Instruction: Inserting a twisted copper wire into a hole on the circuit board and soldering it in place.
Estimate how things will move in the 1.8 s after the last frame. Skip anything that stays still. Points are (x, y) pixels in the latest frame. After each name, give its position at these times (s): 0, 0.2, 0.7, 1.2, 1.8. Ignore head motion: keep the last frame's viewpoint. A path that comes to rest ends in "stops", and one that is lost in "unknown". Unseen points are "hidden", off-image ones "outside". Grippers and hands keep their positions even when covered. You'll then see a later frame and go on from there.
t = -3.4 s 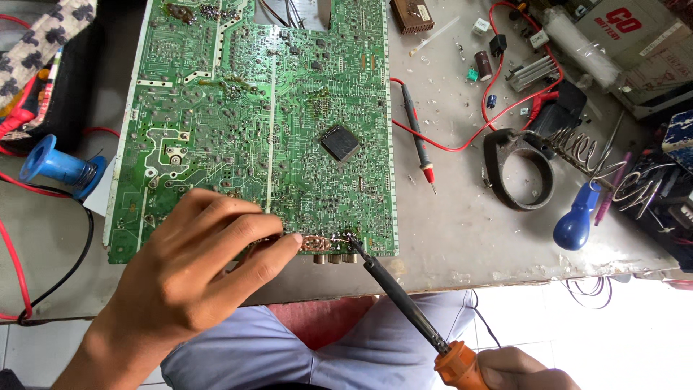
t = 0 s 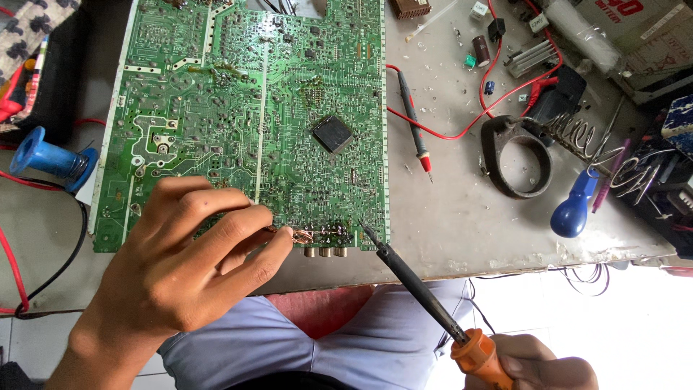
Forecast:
soldering iron with orange handle: hidden (450, 328) (507, 286) outside outside

